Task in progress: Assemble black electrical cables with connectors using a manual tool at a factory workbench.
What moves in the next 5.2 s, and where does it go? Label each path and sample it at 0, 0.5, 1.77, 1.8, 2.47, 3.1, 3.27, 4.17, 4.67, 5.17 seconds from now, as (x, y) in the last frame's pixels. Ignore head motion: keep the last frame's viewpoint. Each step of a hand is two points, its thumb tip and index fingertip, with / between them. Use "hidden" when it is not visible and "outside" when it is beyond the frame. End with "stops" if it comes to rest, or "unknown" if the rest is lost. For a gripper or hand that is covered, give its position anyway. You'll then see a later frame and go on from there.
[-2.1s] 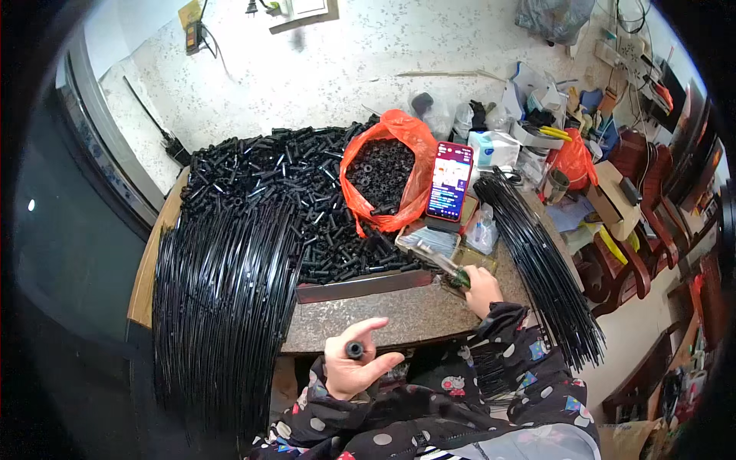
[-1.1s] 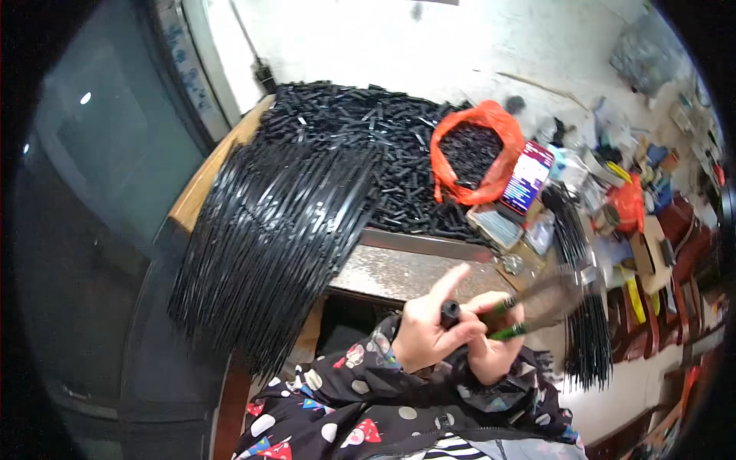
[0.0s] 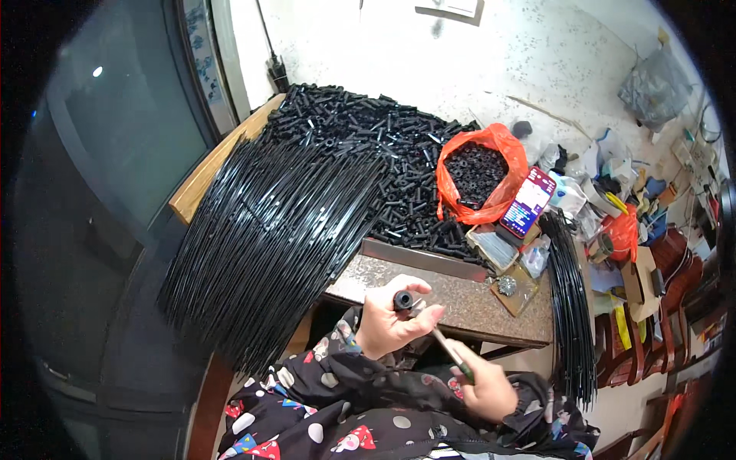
green-handled pliers: (451, 352) (422, 346) (468, 296) stops
black rod bundle with connector: (404, 302) (381, 300) (585, 255) (611, 250) hidden hidden hidden hidden hidden hidden
left hand: (441, 322)/(434, 303) (429, 312)/(421, 296) (316, 195)/(340, 155) (314, 200)/(341, 163) (298, 244)/(297, 243) (281, 251)/(272, 227) (282, 259)/(275, 234) (280, 273)/(268, 265) (278, 261)/(268, 257) (271, 245)/(265, 240)
right hand: (463, 391)/(454, 355) (443, 382)/(439, 341) (570, 297)/(572, 279) (595, 288)/(599, 273) (592, 282)/(600, 286) (540, 196)/(547, 177) (522, 225)/(529, 211) (480, 339)/(481, 327) unknown

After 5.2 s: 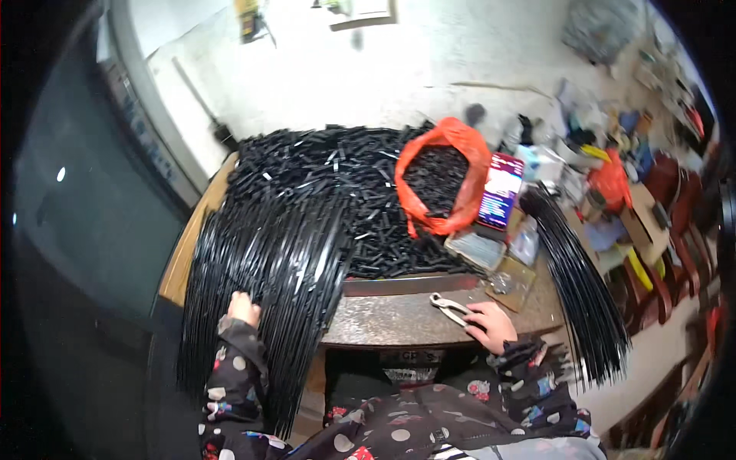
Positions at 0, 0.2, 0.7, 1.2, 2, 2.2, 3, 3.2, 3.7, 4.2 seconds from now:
bunch of thin black rods: hidden hidden hidden hidden hidden (256, 272) (193, 185) (188, 136) (328, 214) (356, 235)
left hand: (259, 318)/(252, 316) (264, 318)/(255, 315) (267, 312)/(257, 313) (261, 313)/(251, 309) (258, 313)/(245, 308) (254, 306)/(242, 306) (208, 231)/(210, 237) (208, 177)/(214, 183) (358, 260)/(361, 268) (397, 287)/(411, 279)

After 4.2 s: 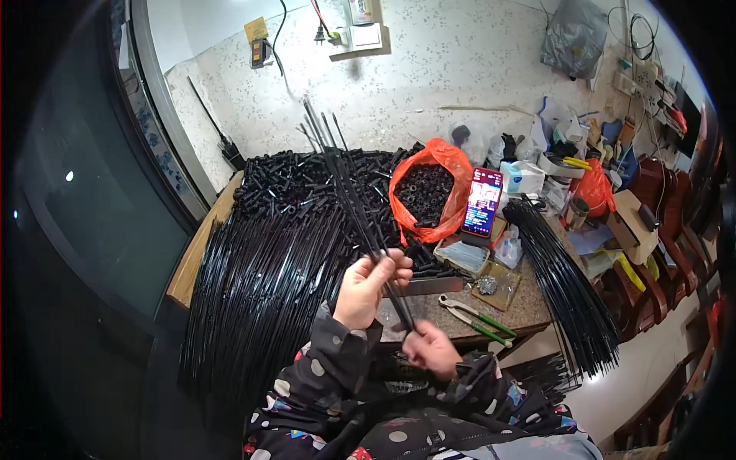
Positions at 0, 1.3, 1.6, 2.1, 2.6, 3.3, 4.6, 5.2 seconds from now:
bunch of thin black rods: (363, 228) (400, 245) (385, 241) (405, 210) (422, 226) (397, 247) (419, 318) (407, 294)
left hand: (395, 268)/(407, 263) (424, 281)/(426, 274) (363, 294)/(372, 297) (278, 316)/(270, 316) (233, 281)/(235, 277) (431, 285)/(439, 281) (429, 363)/(448, 347) (429, 354)/(445, 336)
right hand: (413, 351)/(405, 344) (422, 338)/(413, 326) (426, 334)/(416, 328) (438, 309)/(425, 304) (446, 321)/(438, 318) (435, 357)/(429, 347) (439, 272)/(429, 266) (434, 336)/(419, 313)

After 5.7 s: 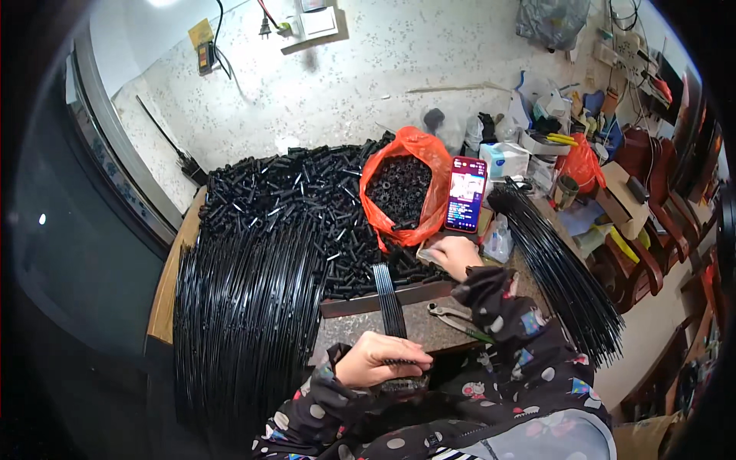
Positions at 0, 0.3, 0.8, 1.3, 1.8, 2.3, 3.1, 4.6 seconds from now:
bunch of thin black rods: (394, 322) (386, 305) (382, 329) (384, 347) (397, 315) (389, 323) (364, 356) (389, 369)
thin metal wire: hidden hidden (410, 325) (419, 343) (423, 341) (415, 349) (394, 382) hidden
left hand: (423, 385)/(433, 370) (413, 366)/(422, 348) (409, 350)/(413, 340) (419, 361)/(424, 350) (422, 361)/(426, 349) (417, 372)/(422, 354) (429, 391)/(433, 375) (409, 399)/(402, 355)
right hand: (439, 265)/(438, 262) (450, 269)/(450, 263) (440, 342)/(425, 334) (457, 367)/(442, 354) (455, 358)/(440, 346) (451, 365)/(430, 350) (427, 385)/(402, 377) (436, 271)/(436, 265)

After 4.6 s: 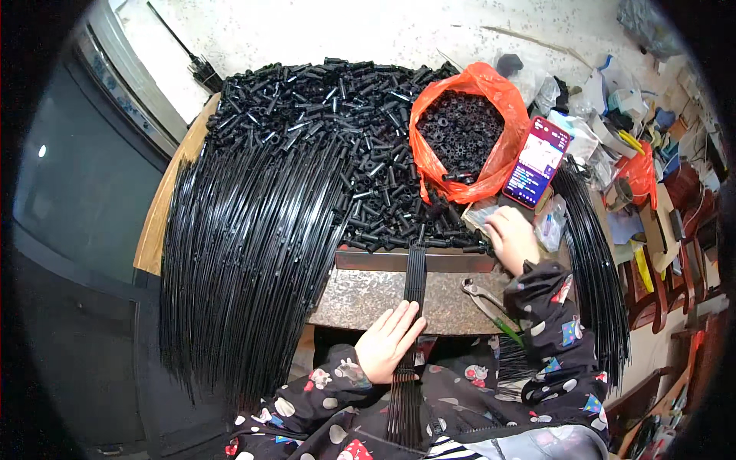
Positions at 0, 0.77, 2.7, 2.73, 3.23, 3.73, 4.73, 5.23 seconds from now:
thin metal wire: hidden (432, 249) (438, 257) (438, 255) (432, 256) (426, 258) (426, 260) (417, 261)
right hand: (497, 239)/(498, 232) (454, 268)/(445, 260) (463, 275)/(457, 269) (459, 272)/(454, 266) (510, 252)/(514, 247) (460, 276)/(454, 269) (467, 276)/(463, 269) (454, 274)/(450, 268)

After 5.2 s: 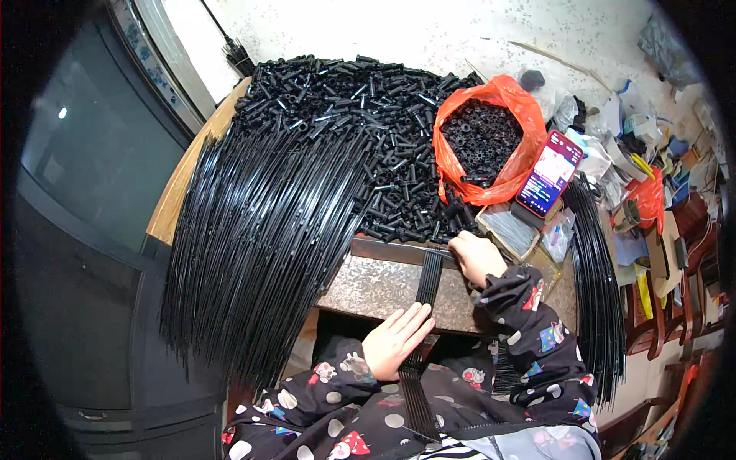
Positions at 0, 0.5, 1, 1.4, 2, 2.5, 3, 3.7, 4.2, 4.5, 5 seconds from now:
bunch of thin black rods: (416, 342) (419, 344) (426, 354) (522, 453) (509, 321) (447, 347) (443, 355) (428, 374) (430, 371) (428, 380) (405, 407)
thin metal wire: (435, 250) (438, 251) (444, 269) hidden hidden hidden hidden hidden hidden hidden hidden
black plastic tube connector: hidden hidden hidden hidden hidden hidden hidden (333, 148) (380, 178) (404, 195) (387, 310)
left hand: (420, 373)/(438, 331) (425, 379)/(441, 334) (428, 391)/(445, 344) (451, 401)/(468, 385) (440, 348)/(478, 344) (486, 332)/(491, 289) (484, 268)/(495, 256) (364, 172)/(364, 167) (411, 216)/(409, 213) (415, 224)/(408, 216) (421, 319)/(428, 320)
right hand: (468, 266)/(465, 261) (467, 267)/(461, 258) (449, 418)/(425, 404) unknown

